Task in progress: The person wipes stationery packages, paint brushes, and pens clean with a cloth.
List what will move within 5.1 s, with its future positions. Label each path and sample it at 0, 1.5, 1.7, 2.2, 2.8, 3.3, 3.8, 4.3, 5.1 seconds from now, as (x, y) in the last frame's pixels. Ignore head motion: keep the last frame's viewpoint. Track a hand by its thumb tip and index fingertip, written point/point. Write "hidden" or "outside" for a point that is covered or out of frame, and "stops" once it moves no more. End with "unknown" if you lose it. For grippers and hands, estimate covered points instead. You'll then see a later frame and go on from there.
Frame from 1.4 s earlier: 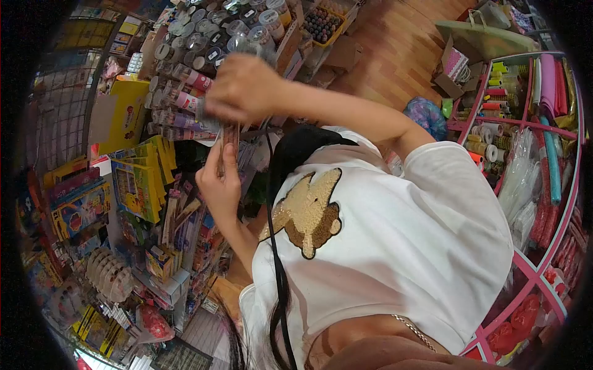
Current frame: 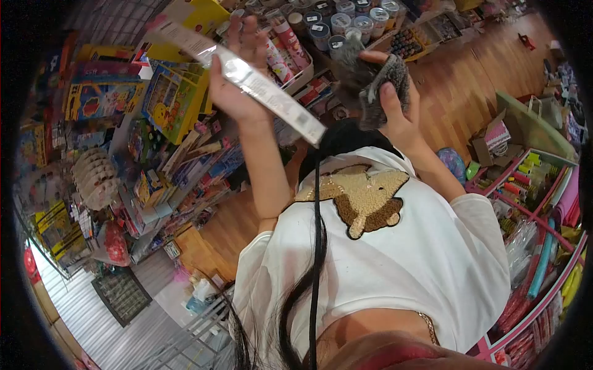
paint brush pack with pink top: (243, 79) (294, 82) (264, 81) (253, 80) (136, 113) (146, 164) (142, 116) (254, 16) hidden
gray cloth: (372, 81) (251, 40) (245, 70) (246, 47) (268, 137) outside stops
left hand: (213, 58)/(223, 30) (245, 89)/(275, 43) (209, 91)/(240, 37) (196, 97)/(220, 37) (121, 118)/(104, 105) (136, 161)/(118, 165) (157, 127)/(136, 129) (273, 67)/(242, 56) outside
right hand: (369, 93)/(356, 65) (272, 22)/outside (260, 69)/(244, 43) (272, 64)/(240, 42) (294, 146)/(260, 154) (309, 1)/outside outside outside/(224, 7) unknown

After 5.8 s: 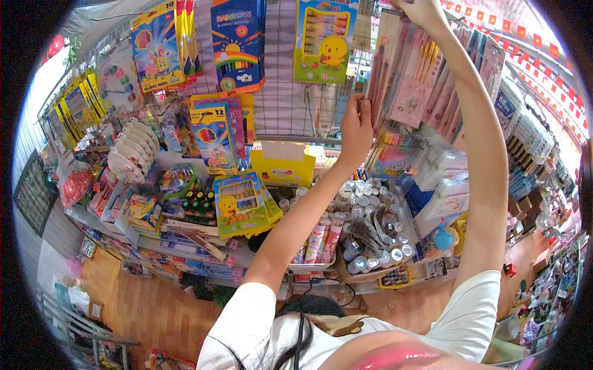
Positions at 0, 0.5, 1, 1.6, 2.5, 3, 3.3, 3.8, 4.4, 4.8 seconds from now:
paint brush pack with pink top: (385, 69) (360, 185) (187, 254) (192, 238) (191, 242) (190, 230) stops
paint brush pack with pink top: (208, 246) (208, 246) (208, 246) (208, 246) (208, 246) (208, 246) (205, 239) (176, 232) (177, 235) (187, 235)
left hand: (368, 100)/(365, 98) (338, 232)/(339, 231) (194, 256)/(197, 256) (203, 237)/(206, 245) (203, 240)/(188, 250) (200, 230)/(191, 232) (197, 225)/(182, 225) (199, 224)/(184, 223) (198, 230)/(186, 225) (202, 231)/(179, 227)
right hand: outside (404, 113)/(400, 104) (339, 244)/(335, 242) (342, 247)/(338, 248) (333, 251)/(329, 251) (327, 251)/(323, 251) (326, 250)/(323, 250) (316, 250)/(313, 250) (219, 260)/(214, 251) (209, 252)/(205, 234)

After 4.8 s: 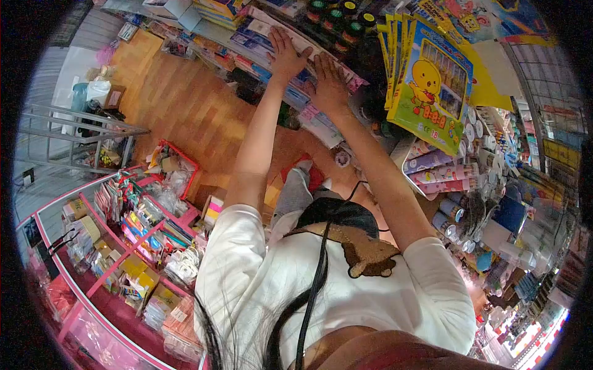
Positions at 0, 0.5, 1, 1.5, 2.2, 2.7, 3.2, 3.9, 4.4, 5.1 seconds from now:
paint brush pack with pink top: (296, 51) (281, 54) (277, 62) (279, 71) (287, 71) stops
oil pastel box with yellow chick: (434, 85) (434, 85) (434, 85) (434, 85) (434, 85) (444, 95) (476, 198) (538, 269) (562, 172) (572, 190)
oil pastel box with yellow chick: hidden hidden hidden hidden hidden hidden (517, 207) (517, 207) (517, 207) (468, 124)
left hand: (315, 48)/(279, 26) (308, 53)/(267, 39) (293, 61)/(266, 52) (270, 60)/(248, 50) (290, 54)/(287, 50) (420, 102)/(398, 117) (425, 214)/(419, 198) (495, 247)/(493, 213) (533, 149)/(517, 113) (437, 94)/(389, 74)
right hand: (309, 82)/(318, 56) (316, 83)/(317, 60) (316, 89)/(320, 70) (318, 86)/(324, 71) (359, 173)/(357, 159) (428, 208)/(426, 194) (469, 232)/(474, 204) (512, 266)/(522, 248) (544, 165)/(548, 157) (520, 150)/(526, 145)

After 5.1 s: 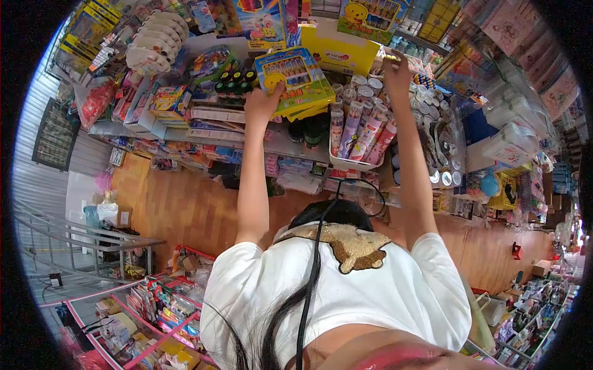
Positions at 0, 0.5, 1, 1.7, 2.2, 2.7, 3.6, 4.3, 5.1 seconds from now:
oil pastel box with yellow chick: (293, 80) (289, 104) (387, 77) (375, 24) (377, 20) (377, 20) (377, 20) hidden hidden
oil pastel box with yellow chick: hidden (293, 69) (293, 69) (293, 69) (297, 76) (286, 87) (406, 68) (381, 17) (379, 20)
oil pastel box with yellow chick: hidden hidden hidden hidden hidden hidden (291, 81) (296, 83) (298, 114)
left hand: (286, 85)/(263, 98) (267, 109)/(266, 115) (341, 100)/(330, 82) (354, 24)/(338, 22) (297, 72)/(263, 73) (278, 98)/(261, 109) (361, 103)/(343, 73) (313, 63)/(284, 52) (281, 123)/(276, 126)
right hand: (385, 58)/(392, 51) (344, 104)/(345, 99) (396, 120)/(399, 108) (391, 44)/(401, 50) (396, 59)/(407, 58) (359, 100)/(363, 92) (423, 97)/(436, 80) (394, 31)/(412, 31) (346, 112)/(346, 111)

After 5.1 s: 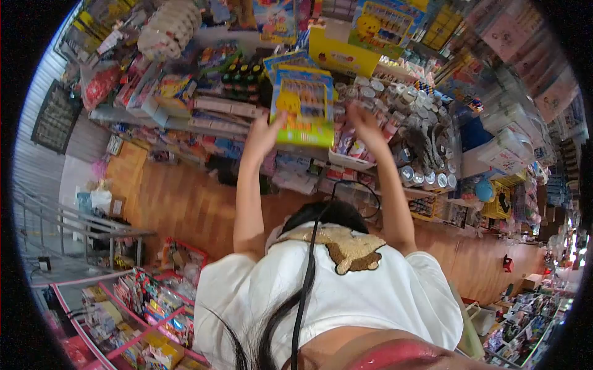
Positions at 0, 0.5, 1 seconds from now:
oil pastel box with yellow chick: (302, 106) (393, 80) (385, 46)
left hand: (286, 112)/(280, 116) (350, 108)/(334, 88) (358, 61)/(336, 52)
right hand: (349, 107)/(348, 108) (406, 113)/(422, 95) (401, 62)/(419, 54)

